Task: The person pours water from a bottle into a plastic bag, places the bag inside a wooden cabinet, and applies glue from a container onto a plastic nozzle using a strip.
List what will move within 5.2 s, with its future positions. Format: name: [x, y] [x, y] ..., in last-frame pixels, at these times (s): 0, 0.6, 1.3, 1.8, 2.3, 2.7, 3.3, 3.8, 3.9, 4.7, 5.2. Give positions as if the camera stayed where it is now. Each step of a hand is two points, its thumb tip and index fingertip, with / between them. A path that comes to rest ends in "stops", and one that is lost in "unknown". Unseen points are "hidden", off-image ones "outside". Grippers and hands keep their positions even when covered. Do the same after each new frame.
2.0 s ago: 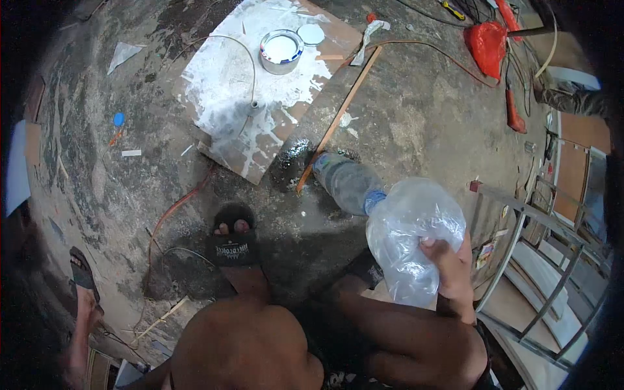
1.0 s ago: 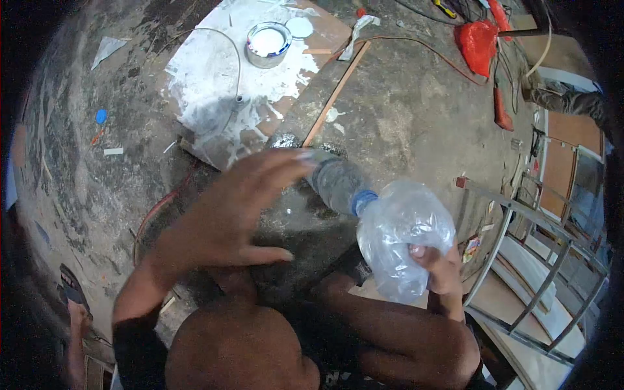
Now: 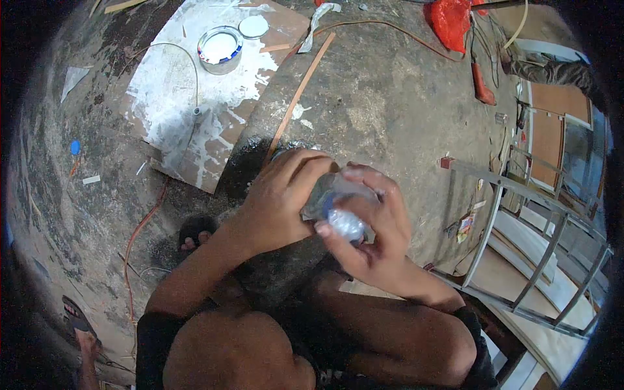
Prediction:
clear plastic bag: [346, 210] [361, 203] [424, 112] [402, 114] [404, 113] [402, 113] [401, 115] [400, 111] [408, 112] [439, 120] [440, 120]
clear plastic water bottle: [317, 195] [319, 194] [306, 187] stops
left hand: [331, 219]/[332, 167] [322, 218]/[330, 163] [180, 344]/[154, 324] [246, 387]/[183, 362] unknown
right hand: [320, 233]/[339, 203] [396, 233]/[399, 229] [448, 112]/[462, 106] [428, 112]/[441, 102] [435, 117]/[441, 105] [429, 121]/[436, 106] [427, 125]/[435, 111] [422, 129]/[431, 115] [423, 132]/[435, 119] [471, 126]/[482, 122] [482, 125]/[491, 119]

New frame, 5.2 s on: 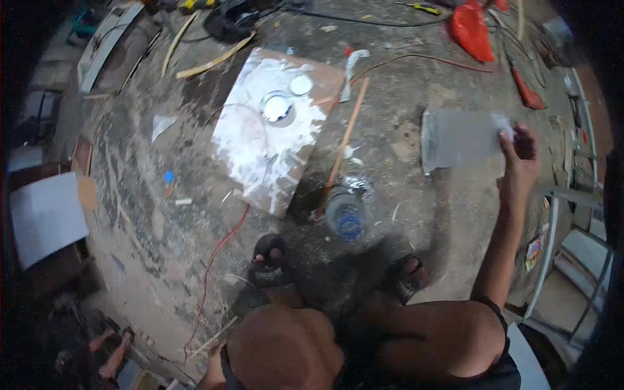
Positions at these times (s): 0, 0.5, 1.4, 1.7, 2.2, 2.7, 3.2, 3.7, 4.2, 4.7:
clear plastic bag: [463, 138] [458, 138] [456, 136] [456, 136] [453, 137] [454, 138] [450, 139] [451, 139] [471, 145] [502, 169]
left hand: [263, 350]/[250, 320] [252, 361]/[246, 333] [130, 295]/[152, 258] [206, 287]/[182, 269] [229, 295]/[207, 279] [270, 277]/[263, 258] [298, 281]/[288, 258] [295, 273]/[287, 254] stops
right hand: [503, 133]/[513, 123] [502, 132]/[513, 121] [506, 135]/[514, 123] [506, 135]/[515, 123] [503, 135]/[512, 124] [496, 133]/[507, 122] [489, 126]/[492, 121] [471, 132]/[480, 127] [504, 127]/[506, 128] [528, 145]/[518, 152]

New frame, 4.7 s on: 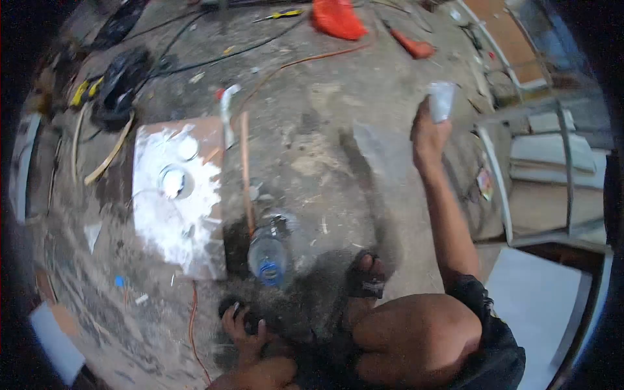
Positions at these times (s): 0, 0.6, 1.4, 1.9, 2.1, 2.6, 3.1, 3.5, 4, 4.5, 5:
clear plastic bag: [405, 136] [514, 228] outside outside outside outside outside outside outside hidden hidden
left hand: [263, 321]/[245, 310] [311, 327]/[313, 311] [343, 354]/[353, 343] outside outside outside outside outside [397, 376]/[402, 368] [288, 356]/[284, 345] [265, 360]/[260, 350]
right hand: [423, 99]/[415, 112] [513, 231]/[504, 230] outside outside outside outside outside outside outside [430, 375]/[432, 371] [398, 373]/[401, 366]

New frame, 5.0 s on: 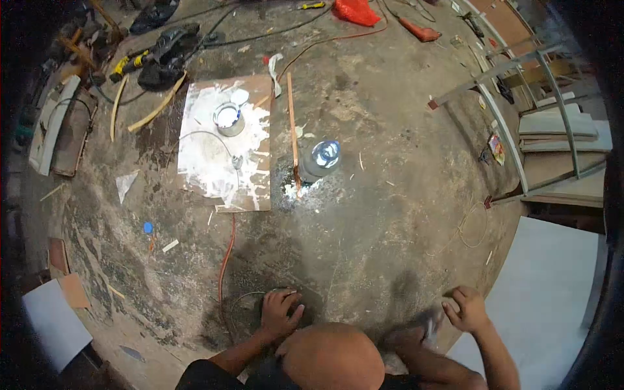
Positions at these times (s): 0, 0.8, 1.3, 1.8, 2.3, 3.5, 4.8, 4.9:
blue bottle cap: [148, 227] [147, 227] [177, 242] [333, 156] [330, 149] [334, 144] [334, 153] [332, 154]
left hand: [302, 307]/[297, 296] [150, 231]/[138, 223] [179, 246]/[167, 231] [335, 172]/[332, 127] [330, 165]/[319, 129] [343, 194]/[305, 146] [331, 173]/[299, 137] [325, 178]/[294, 142]
right hand: [446, 304]/[448, 296] [357, 257]/[349, 249] [357, 256]/[347, 249] [348, 190]/[355, 142] [356, 162]/[346, 126] [339, 161]/[325, 140] [264, 81]/[265, 78] [250, 82]/[249, 77]

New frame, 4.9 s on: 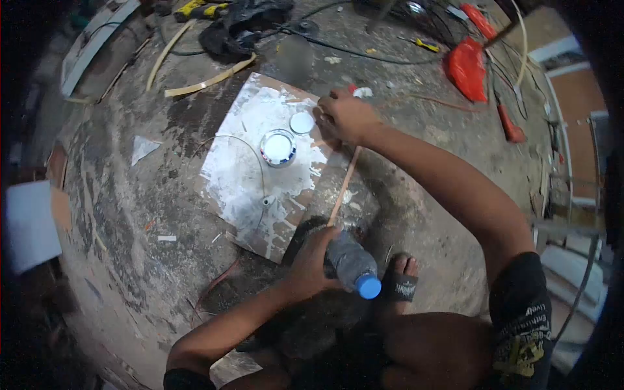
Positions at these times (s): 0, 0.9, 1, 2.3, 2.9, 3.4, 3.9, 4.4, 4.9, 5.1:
thin glue-coated strip: hidden [281, 91] [282, 89] [288, 82] [292, 104] [272, 135] [261, 145] [270, 144] [276, 143] [278, 148]
small plastic nozzle with thin tube: [267, 202] [267, 202] [267, 202] [257, 201] [254, 191] [244, 190] [246, 193] [252, 181] [260, 172] [262, 174]
left hand: [348, 278]/[338, 228] [266, 248]/[251, 234] [268, 240]/[254, 225] [263, 209]/[250, 201] [257, 195]/[247, 186] [246, 196]/[233, 188] [251, 201]/[239, 194] [257, 188]/[244, 183] [261, 181]/[251, 176] [261, 182]/[251, 176]
right hand: [323, 118]/[325, 108] [300, 104]/[300, 99] [299, 102]/[297, 97] [313, 82]/[312, 77] [310, 109]/[297, 97] [292, 138]/[277, 126] [274, 146]/[262, 139] [282, 136]/[284, 134] [290, 131]/[297, 135] [288, 138]/[296, 137]

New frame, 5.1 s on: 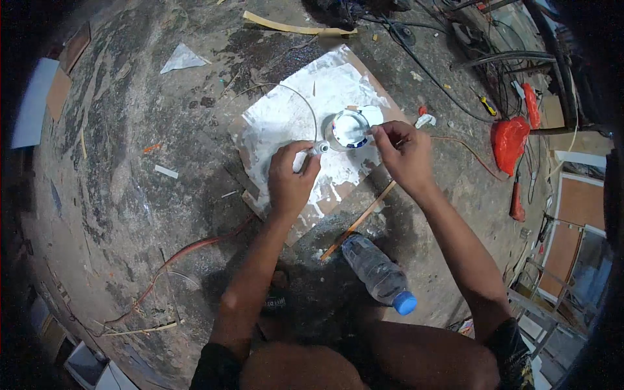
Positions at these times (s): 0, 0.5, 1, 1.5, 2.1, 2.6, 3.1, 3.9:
thin glue-coated strip: [359, 133] [360, 131] [372, 125] [375, 129] [364, 143] stops
right hand: [378, 129]/[380, 131] [389, 123]/[386, 131] [408, 120]/[402, 127] [411, 124]/[405, 132] [399, 138]/[396, 141] unknown

